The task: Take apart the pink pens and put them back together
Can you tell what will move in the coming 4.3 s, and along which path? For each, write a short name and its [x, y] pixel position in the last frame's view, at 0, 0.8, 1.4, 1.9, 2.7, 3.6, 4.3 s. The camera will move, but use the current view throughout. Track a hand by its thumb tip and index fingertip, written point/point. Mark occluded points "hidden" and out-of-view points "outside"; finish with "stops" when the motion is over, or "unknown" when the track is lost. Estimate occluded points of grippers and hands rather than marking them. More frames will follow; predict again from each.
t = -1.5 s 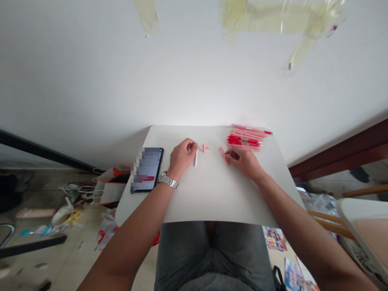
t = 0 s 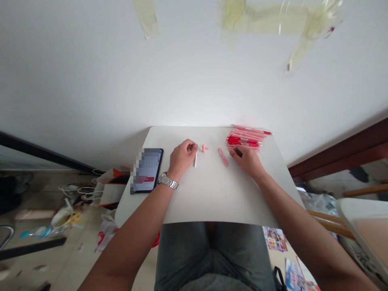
small pale pen plunger: hidden hidden hidden [198, 146] [198, 147] [191, 142] [201, 143]
left hand: [196, 146]/[195, 149] [196, 146]/[196, 148] [196, 146]/[196, 148] [197, 147]/[200, 145] [198, 149]/[199, 148] [193, 142]/[193, 141] [201, 144]/[200, 143]
right hand: [230, 150]/[233, 157] [222, 158]/[226, 157] [223, 156]/[226, 158] [225, 156]/[227, 157] [225, 156]/[227, 157] [227, 154]/[229, 153] [227, 153]/[228, 152]

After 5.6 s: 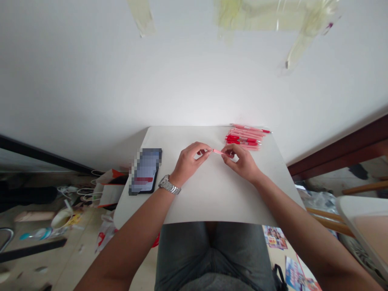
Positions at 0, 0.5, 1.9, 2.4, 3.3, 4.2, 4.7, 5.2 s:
pink pen barrel: [221, 153] [221, 154] [226, 146] stops
small pink click mechanism piece: [206, 148] [206, 148] [206, 148] [206, 148] [200, 145] [198, 147] [198, 146] [191, 138]
left hand: [210, 153]/[212, 151] [210, 153]/[211, 151] [200, 144]/[202, 145] [196, 144]/[198, 141] [198, 147]/[201, 148] [196, 147]/[198, 147] [195, 146]/[197, 146] [190, 139]/[191, 139]

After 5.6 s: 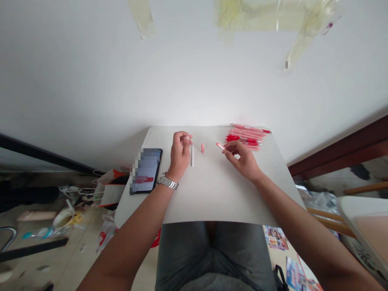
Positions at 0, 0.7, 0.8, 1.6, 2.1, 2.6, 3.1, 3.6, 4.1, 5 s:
small pink click mechanism piece: [191, 137] [205, 145] [205, 145] [210, 150] [212, 150] [212, 150] [213, 151] hidden hidden hidden
left hand: [188, 137]/[188, 137] [203, 146]/[205, 145] [205, 147]/[205, 146] [210, 151]/[208, 150] [211, 153]/[211, 152] [211, 153]/[211, 151] [211, 153]/[212, 152] [210, 153]/[212, 152] [201, 146]/[204, 145] [191, 144]/[192, 144]
right hand: [224, 152]/[225, 149] [223, 153]/[224, 150] [223, 153]/[224, 150] [222, 156]/[222, 154] [222, 157]/[221, 155] [222, 157]/[221, 155] [221, 158]/[219, 154] [222, 155]/[222, 153] [223, 154]/[226, 152] [223, 153]/[226, 152]

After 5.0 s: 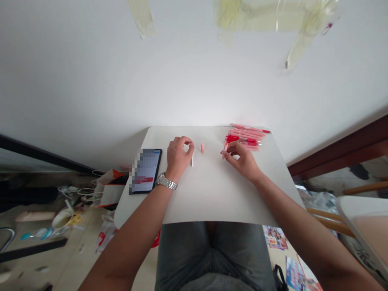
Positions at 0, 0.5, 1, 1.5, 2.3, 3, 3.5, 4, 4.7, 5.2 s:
pink pen barrel: [226, 148] [225, 148] [225, 148] [225, 148] [225, 148] [222, 153] stops
white ink refill: [193, 158] [192, 157] [193, 151] [189, 143] [186, 136] [193, 140] [201, 143] [207, 147] stops
left hand: [191, 144]/[192, 144] [194, 150]/[191, 149] [191, 149]/[190, 150] [189, 144]/[190, 145] [188, 137]/[189, 136] [189, 136]/[186, 136] [197, 141]/[193, 140] [205, 146]/[201, 144] stops

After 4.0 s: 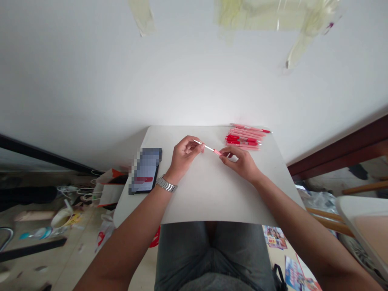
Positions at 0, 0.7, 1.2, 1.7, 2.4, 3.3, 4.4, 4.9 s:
left hand: [205, 146]/[201, 144] [205, 146]/[201, 144] [205, 147]/[200, 145] [205, 147]/[200, 144] [207, 148]/[204, 146] [207, 147]/[204, 145] [195, 148]/[198, 146] [200, 150]/[202, 150]

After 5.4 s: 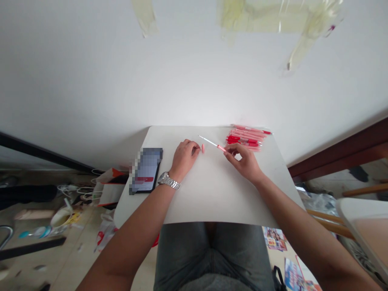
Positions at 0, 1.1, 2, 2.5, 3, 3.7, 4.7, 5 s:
pink pen barrel: [225, 150] [221, 153] [222, 153] [221, 153] [221, 155] [223, 159] [225, 157] [227, 155]
white ink refill: [212, 143] [209, 147] [209, 145] [209, 147] [209, 149] [213, 152] [217, 152] [219, 149]
small metal spring: [199, 149] [191, 142] [195, 138] [199, 140] [201, 142] [206, 146] [208, 145] [212, 143]
left hand: [198, 149]/[200, 150] [191, 139]/[192, 133] [193, 137]/[192, 135] [199, 140]/[199, 139] [201, 142]/[201, 141] [205, 146]/[206, 145] [201, 142]/[204, 143] [196, 139]/[196, 139]
right hand: [225, 153]/[226, 152] [222, 156]/[223, 155] [222, 155]/[223, 154] [222, 156]/[222, 155] [222, 158]/[220, 156] [219, 159]/[217, 158] [221, 154]/[221, 157] [223, 153]/[224, 156]

